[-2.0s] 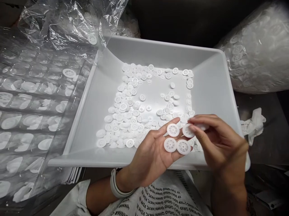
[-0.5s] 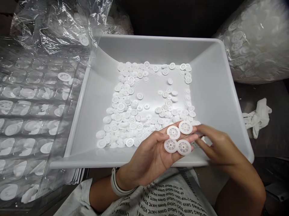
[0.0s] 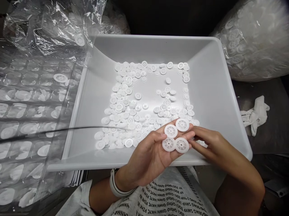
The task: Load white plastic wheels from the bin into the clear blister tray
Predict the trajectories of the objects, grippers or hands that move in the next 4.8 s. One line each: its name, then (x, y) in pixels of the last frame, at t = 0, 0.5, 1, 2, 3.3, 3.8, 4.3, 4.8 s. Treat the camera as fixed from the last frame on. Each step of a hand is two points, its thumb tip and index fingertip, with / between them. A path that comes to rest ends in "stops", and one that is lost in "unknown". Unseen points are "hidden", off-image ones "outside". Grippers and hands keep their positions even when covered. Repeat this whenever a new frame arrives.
small set of white plastic wheels: (176, 136) (174, 125) (173, 137) (175, 137) stops
white plastic wheel: hidden hidden (161, 151) (205, 131) hidden hidden hidden hidden
left hand: (169, 134)/(181, 121) (158, 124)/(181, 121) (163, 126)/(183, 117) (165, 127)/(182, 117) (166, 129)/(182, 119) (166, 129)/(179, 116) (162, 127)/(179, 117) (165, 128)/(181, 117)
right hand: (188, 141)/(185, 140) (186, 147)/(187, 132) (180, 128)/(181, 121) (184, 126)/(185, 127) unknown

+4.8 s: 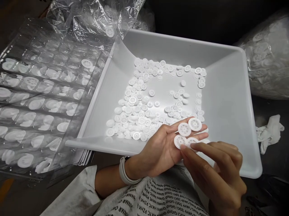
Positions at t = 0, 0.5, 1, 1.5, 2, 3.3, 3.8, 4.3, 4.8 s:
small set of white plastic wheels: (188, 134) (187, 134) (189, 135) (191, 135) (192, 134) (199, 135) (194, 128) (189, 143) (189, 142)
left hand: (181, 126)/(197, 118) (180, 124)/(195, 118) (181, 126)/(197, 117) (183, 127)/(197, 118) (182, 127)/(201, 118) (177, 121)/(182, 102) (177, 118)/(184, 104) (187, 133)/(197, 106) (193, 135)/(193, 108)
right hand: (189, 157)/(185, 151) (207, 153)/(208, 148) (192, 148)/(201, 137) (194, 148)/(204, 137) (195, 145)/(205, 133) (215, 123)/(205, 97) (212, 129)/(190, 105) (194, 143)/(220, 114) (203, 136)/(221, 114)

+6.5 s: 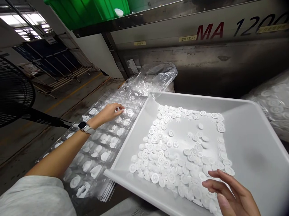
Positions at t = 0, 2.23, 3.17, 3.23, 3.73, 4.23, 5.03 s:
handful of white plastic wheels: hidden (211, 189) (195, 178) (196, 179) (200, 185) (205, 196) (205, 194)
left hand: (125, 112)/(124, 109) (150, 175)/(153, 175) (189, 160)/(195, 150) (190, 161)/(195, 150) (194, 164)/(204, 154) (201, 175)/(213, 162) (205, 176)/(222, 164)

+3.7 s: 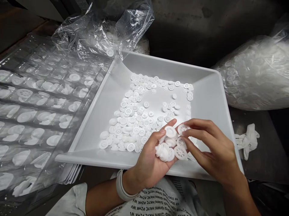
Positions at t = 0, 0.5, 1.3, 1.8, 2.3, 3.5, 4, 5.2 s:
handful of white plastic wheels: (170, 146) (174, 154) (174, 153) (176, 156) (177, 153) (179, 151) (178, 153) (176, 151)
small stack of white plastic wheels: hidden hidden hidden hidden hidden (217, 126) (209, 136) (210, 142)
left hand: (166, 130)/(175, 120) (172, 138)/(183, 125) (175, 138)/(189, 125) (176, 141)/(186, 125) (175, 139)/(183, 124) (176, 141)/(183, 126) (177, 143)/(185, 126) (176, 142)/(183, 127)
right hand: (187, 139)/(183, 136) (183, 148)/(179, 136) (181, 147)/(178, 134) (182, 144)/(185, 131) (183, 141)/(186, 129) (211, 131)/(214, 122) (190, 135)/(190, 133) (195, 140)/(194, 140)

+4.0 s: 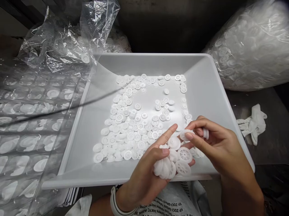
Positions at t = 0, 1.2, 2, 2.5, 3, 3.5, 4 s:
handful of white plastic wheels: (172, 160) (170, 158) (170, 155) (169, 154) (169, 156) (170, 158) (171, 156)
small stack of white plastic wheels: (205, 133) (207, 141) (206, 163) (207, 156) (207, 149) (206, 143) (206, 136)
right hand: (184, 136)/(184, 134) (190, 141)/(190, 140) (184, 164)/(182, 160) (188, 154)/(188, 151) (185, 151)/(177, 140) (181, 140)/(177, 138) (186, 131)/(184, 135)

